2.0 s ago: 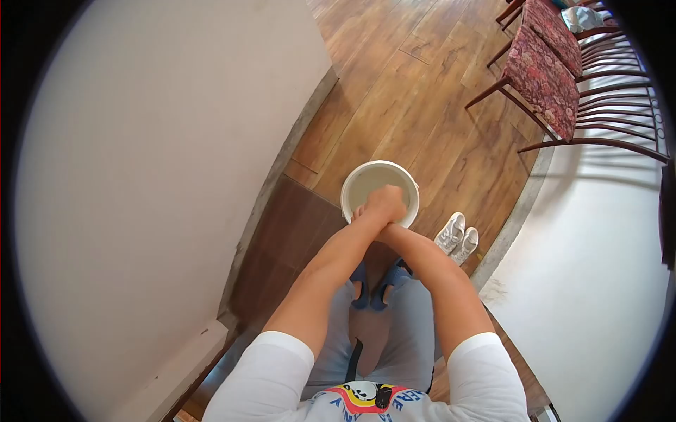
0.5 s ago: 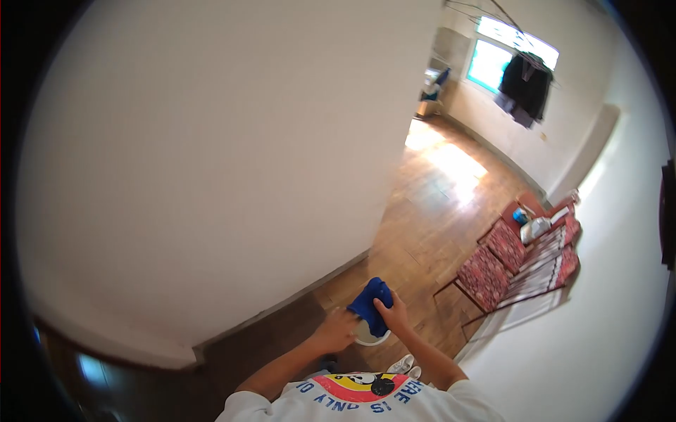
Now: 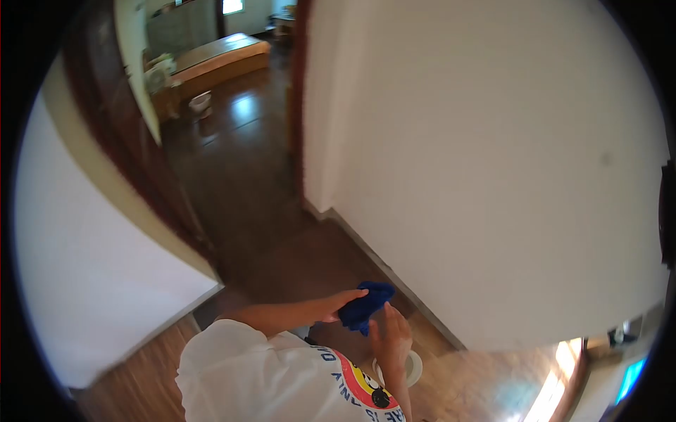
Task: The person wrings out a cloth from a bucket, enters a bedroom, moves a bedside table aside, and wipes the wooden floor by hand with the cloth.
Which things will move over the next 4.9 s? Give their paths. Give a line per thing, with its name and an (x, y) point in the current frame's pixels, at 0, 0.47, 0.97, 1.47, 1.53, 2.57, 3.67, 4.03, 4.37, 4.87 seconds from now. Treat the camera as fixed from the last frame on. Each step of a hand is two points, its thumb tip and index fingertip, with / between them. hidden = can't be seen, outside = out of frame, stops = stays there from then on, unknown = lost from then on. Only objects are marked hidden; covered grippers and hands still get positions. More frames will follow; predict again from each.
blue cloth: (364, 306) (271, 197) (244, 141) (225, 104) (223, 101) (241, 54) (259, 33) (270, 28) (275, 28) (282, 21)
left hand: (371, 286)/(380, 294) (255, 193)/(273, 195) (237, 136)/(244, 142) (221, 109)/(222, 114) (215, 104)/(215, 107) (231, 49)/(232, 51) (247, 32)/(248, 32) (259, 27)/(259, 27) (265, 26)/(265, 26) (273, 20)/(273, 21)
right hand: (376, 319)/(390, 295) (254, 181)/(236, 188) (237, 157)/(240, 152) (236, 100)/(230, 95) (233, 97)/(228, 93) (258, 48)/(250, 52) (273, 32)/(269, 36) (286, 26)/(282, 30) (284, 28)/(284, 29) (293, 20)/(293, 20)

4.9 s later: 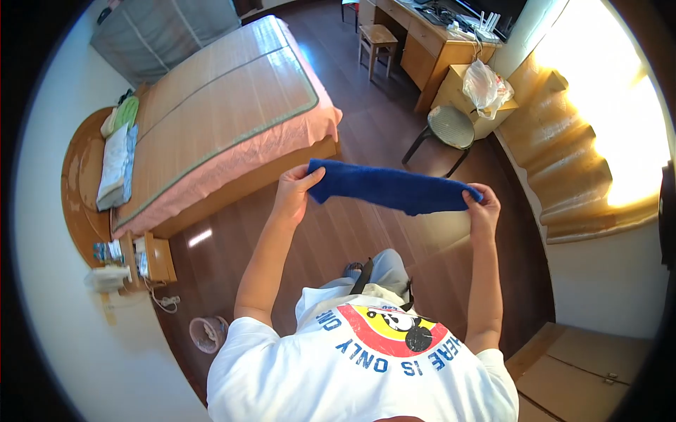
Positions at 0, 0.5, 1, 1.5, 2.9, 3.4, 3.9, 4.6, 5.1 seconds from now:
blue cloth: (393, 189) (400, 44) (355, 6) outside outside outside outside stops
left hand: (322, 171)/(325, 166) (356, 26)/(354, 25) (325, 10)/(318, 8) outside outside outside outside stops
right hand: (464, 190)/(467, 186) (452, 38)/(449, 39) outside outside outside outside outside outside outside

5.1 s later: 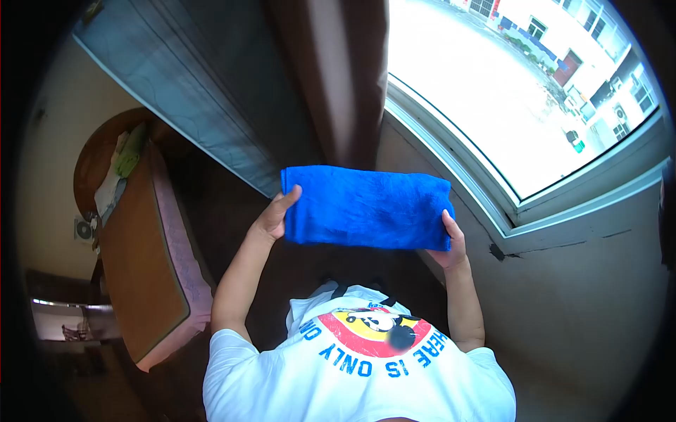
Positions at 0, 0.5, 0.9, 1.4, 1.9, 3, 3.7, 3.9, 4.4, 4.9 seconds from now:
blue cloth: (367, 208) (311, 217) (296, 231) (284, 223) (334, 239) (393, 229) (384, 248) (391, 250) (325, 261) (241, 278)
left hand: (297, 184)/(317, 182) (306, 202)/(312, 193) (270, 214)/(277, 206) (277, 207)/(285, 201) (333, 230)/(333, 226) (320, 200)/(333, 194) (289, 223)/(332, 215) (301, 232)/(332, 220) (246, 248)/(269, 243) (196, 267)/(215, 261)
right hand: (447, 211)/(424, 203) (474, 205)/(477, 186) (555, 303)/(628, 249) (580, 300)/(656, 272) (374, 252)/(391, 222) (474, 239)/(458, 228) (448, 237)/(415, 233) (467, 236)/(431, 226) (419, 245)/(370, 234) (282, 272)/(272, 264)

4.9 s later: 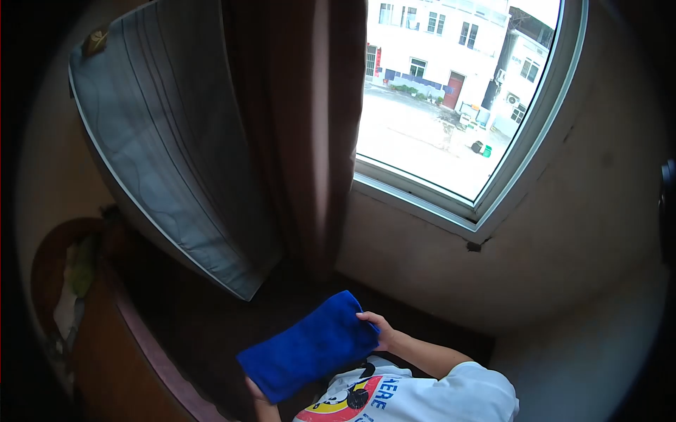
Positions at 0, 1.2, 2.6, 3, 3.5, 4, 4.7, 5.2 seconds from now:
blue cloth: (308, 347) (338, 270) (342, 270) (339, 272) (343, 271) (340, 273) (264, 326) (215, 350)
left hand: (245, 362)/(265, 349) (295, 286)/(301, 287) (290, 262)/(302, 265) (285, 267)/(297, 270) (297, 270)/(302, 274) (295, 273)/(299, 277) (216, 328)/(228, 328) (175, 356)/(188, 353)
right hand: (358, 313)/(336, 319) (375, 252)/(370, 258) unknown

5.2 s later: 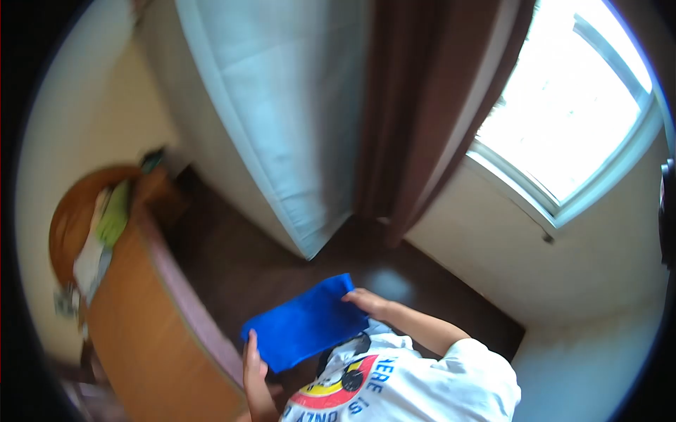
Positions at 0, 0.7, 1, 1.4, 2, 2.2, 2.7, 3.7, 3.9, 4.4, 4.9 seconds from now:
blue cloth: (306, 323) (226, 284) (196, 267) (167, 229) (155, 200) (142, 156) stops
left hand: (250, 331)/(264, 325) (195, 302)/(196, 298) (177, 286)/(177, 284) (143, 238)/(146, 236) (136, 208)/(135, 205) (136, 218)/(136, 220) (141, 223)/(143, 226) (140, 205)/(143, 207) (139, 202)/(141, 205) (131, 217)/(133, 219) (132, 204)/(134, 205)
right hand: (342, 298)/(337, 299) (230, 249)/(232, 253) (200, 236)/(203, 240) (175, 206)/(177, 209) (168, 189)/(170, 191) (171, 197)/(173, 201) (165, 170)/(166, 174) (179, 168)/(182, 171) (177, 170)/(180, 173) (159, 176)/(161, 179) (169, 174)/(171, 176)

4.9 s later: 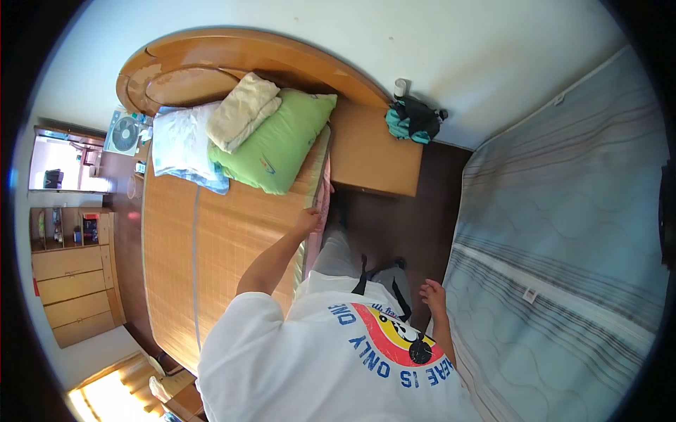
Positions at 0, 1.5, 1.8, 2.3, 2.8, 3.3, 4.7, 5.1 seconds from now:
left hand: (320, 214)/(322, 214) (344, 256)/(345, 255) (336, 269)/(337, 268) (369, 262)/(370, 260) (362, 254)/(364, 257) (392, 206)/(393, 209) (431, 213)/(427, 211) (419, 270)/(419, 266)
right hand: (427, 286)/(425, 280) (454, 303)/(451, 299) (455, 300)/(452, 295) (455, 309)/(452, 302) (461, 296)/(459, 291) (473, 287)/(471, 283) (462, 244)/(463, 238) (448, 280)/(450, 269)

